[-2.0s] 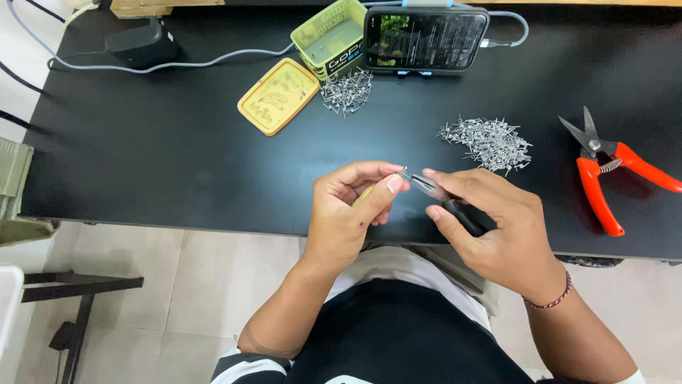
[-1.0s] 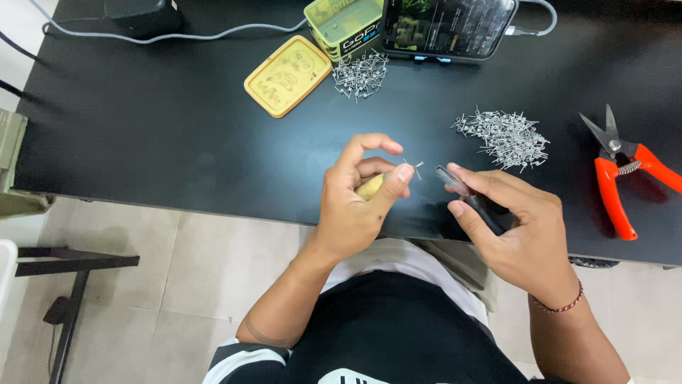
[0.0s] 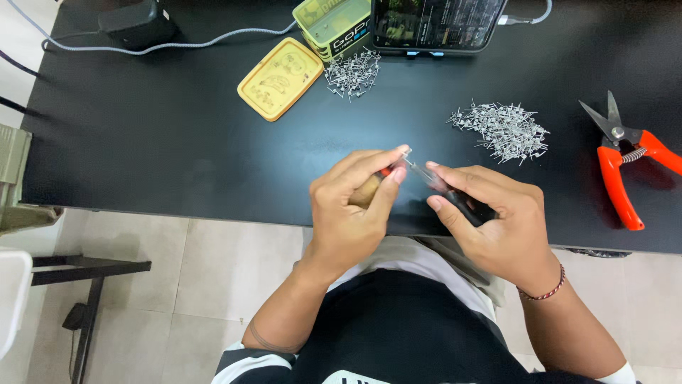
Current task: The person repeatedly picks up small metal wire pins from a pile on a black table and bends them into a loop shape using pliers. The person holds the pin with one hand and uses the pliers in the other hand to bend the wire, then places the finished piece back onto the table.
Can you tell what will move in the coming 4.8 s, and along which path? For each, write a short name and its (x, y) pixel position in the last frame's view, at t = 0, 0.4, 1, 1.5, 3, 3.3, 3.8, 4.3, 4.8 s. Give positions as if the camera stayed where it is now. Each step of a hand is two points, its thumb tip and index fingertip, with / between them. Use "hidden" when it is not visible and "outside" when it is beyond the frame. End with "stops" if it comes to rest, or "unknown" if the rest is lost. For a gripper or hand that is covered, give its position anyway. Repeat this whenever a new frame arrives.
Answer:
black-handled pliers: (450, 193) (447, 192) (451, 195) (452, 197) (456, 201) (470, 200) (523, 159) (507, 160) (502, 189)
small wooden-handled awl: (369, 187) (371, 175) (368, 186) (370, 191) (374, 190) (371, 191) (348, 160) (382, 187) (402, 210)
small metal wire pin: hidden hidden hidden hidden hidden hidden hidden (469, 151) (449, 180)
left hand: (399, 169)/(403, 149) (394, 159)/(388, 144) (403, 178)/(399, 153) (401, 180)/(407, 166) (411, 170)/(409, 166) (406, 170)/(410, 161) (367, 145)/(331, 88) (414, 181)/(419, 147) (440, 202)/(446, 179)
right hand: (430, 198)/(430, 169) (434, 200)/(433, 175) (435, 201)/(430, 174) (437, 203)/(433, 181) (442, 204)/(435, 185) (454, 204)/(449, 180) (507, 152)/(512, 155) (478, 159)/(477, 154) (447, 187)/(454, 182)

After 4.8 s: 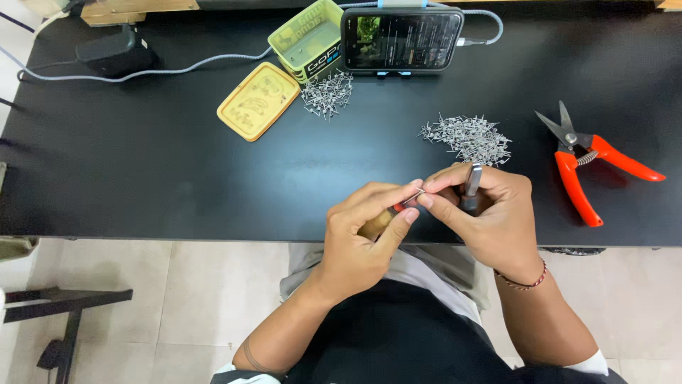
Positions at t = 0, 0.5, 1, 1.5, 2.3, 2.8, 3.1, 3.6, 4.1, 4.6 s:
black-handled pliers: (470, 196) (431, 206) (424, 207) (436, 212) (427, 206) (430, 207) (431, 210) (435, 209) stops
small wooden-handled awl: (379, 221) (346, 206) (349, 208) (347, 207) (354, 204) (361, 196) (355, 212) (357, 205) (359, 210) (362, 216)
small metal wire pin: (421, 190) (382, 180) (387, 184) (387, 188) (387, 178) (387, 176) (389, 181) (396, 183) (398, 181) (400, 190)
left hand: (414, 211)/(418, 189) (374, 189)/(378, 178) (377, 189)/(388, 195) (377, 189)/(374, 176) (381, 189)/(382, 171) (378, 180)/(379, 171) (376, 190)/(385, 181) (388, 194)/(387, 179) (390, 190)/(392, 181) (391, 200)/(395, 187)
right hand: (421, 197)/(426, 192) (412, 211)/(407, 181) (408, 216)/(405, 186) (417, 219)/(414, 189) (412, 213)/(410, 187) (417, 217)/(413, 190) (420, 219)/(419, 199) stops

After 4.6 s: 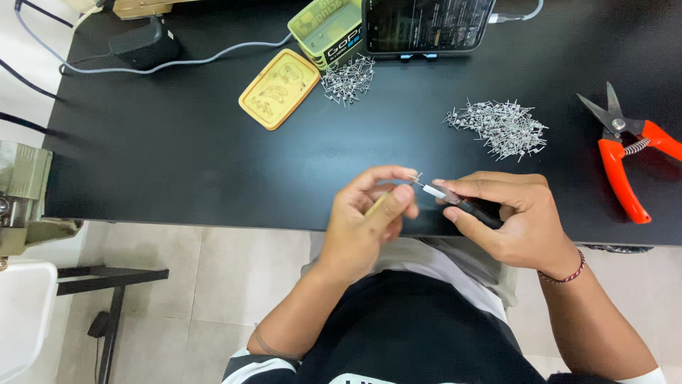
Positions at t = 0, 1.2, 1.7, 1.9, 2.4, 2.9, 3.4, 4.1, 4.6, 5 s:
black-handled pliers: (458, 203) (506, 158) (487, 161) (491, 161) (481, 172) (491, 180) (456, 195) (447, 200) (458, 198) (448, 194)
small wooden-handled awl: (377, 206) (346, 169) (344, 171) (344, 173) (362, 189) (397, 213) (365, 193) (366, 194) (361, 192) (365, 189)
small metal wire pin: hidden hidden hidden (451, 177) (448, 165) (442, 179) (403, 167) (407, 174) (400, 171) (398, 162)
left hand: (408, 190)/(413, 177) (370, 157)/(339, 107) (366, 162)/(354, 129) (368, 162)/(357, 135) (394, 187)/(387, 151) (430, 209)/(436, 184) (395, 175)/(394, 149) (396, 177)/(406, 188) (391, 171)/(386, 156) (397, 180)/(399, 155)
right hand: (444, 210)/(435, 186) (506, 165)/(502, 154) (478, 162)/(475, 158) (477, 161)/(483, 164) (453, 169)/(453, 165) (436, 191)/(448, 183) (442, 204)/(434, 165) (431, 209)/(427, 176) (440, 207)/(436, 172) (430, 199)/(428, 169)

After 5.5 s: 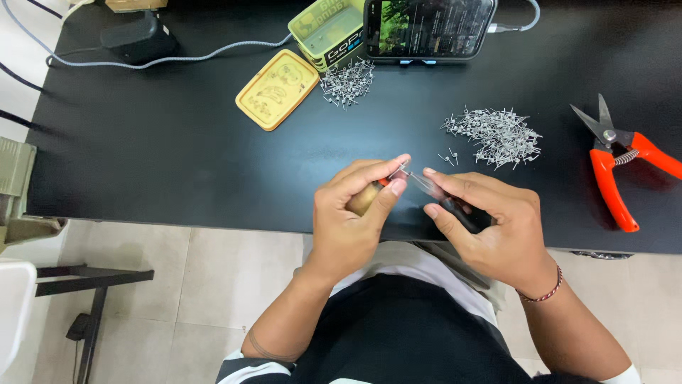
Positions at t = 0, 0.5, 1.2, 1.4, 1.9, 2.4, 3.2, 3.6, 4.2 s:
small wooden-handled awl: (367, 195) (372, 184) (380, 192) (373, 215) (371, 198) (371, 200) (374, 202) (365, 196) (375, 189)
small metal wire pin: (405, 169) (402, 164) (411, 170) (408, 177) (411, 174) (412, 176) (413, 177) (397, 166) (374, 141)
left hand: (399, 182)/(404, 162) (389, 169)/(393, 159) (402, 180)/(401, 182) (391, 183)/(406, 177) (401, 186)/(406, 172) (406, 190)/(403, 174) (407, 180)/(413, 179) (390, 174)/(396, 167) (371, 155)/(377, 148)
right hand: (427, 207)/(428, 176) (430, 210)/(427, 178) (438, 210)/(434, 181) (437, 213)/(434, 187) (439, 211)/(433, 185) (437, 209)/(431, 184) (443, 216)/(438, 191) (448, 220)/(445, 195) (589, 163)/(669, 135)

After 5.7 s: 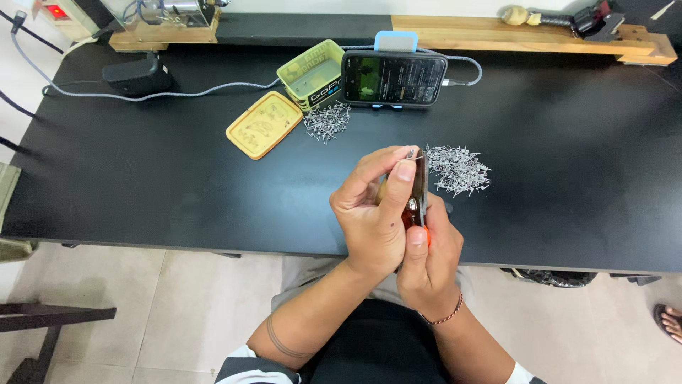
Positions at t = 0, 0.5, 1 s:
orange-handled snips: (417, 208) (463, 205) (558, 189)
small wooden-handled awl: (383, 192) (341, 175) (304, 198)
small metal wire pin: (412, 155) (372, 142) hidden
left hand: (412, 166)/(404, 153) (365, 150)/(369, 136) (323, 194)/(325, 178)
right hand: (427, 224)/(400, 204) (475, 230)/(451, 195) (539, 195)/(578, 171)

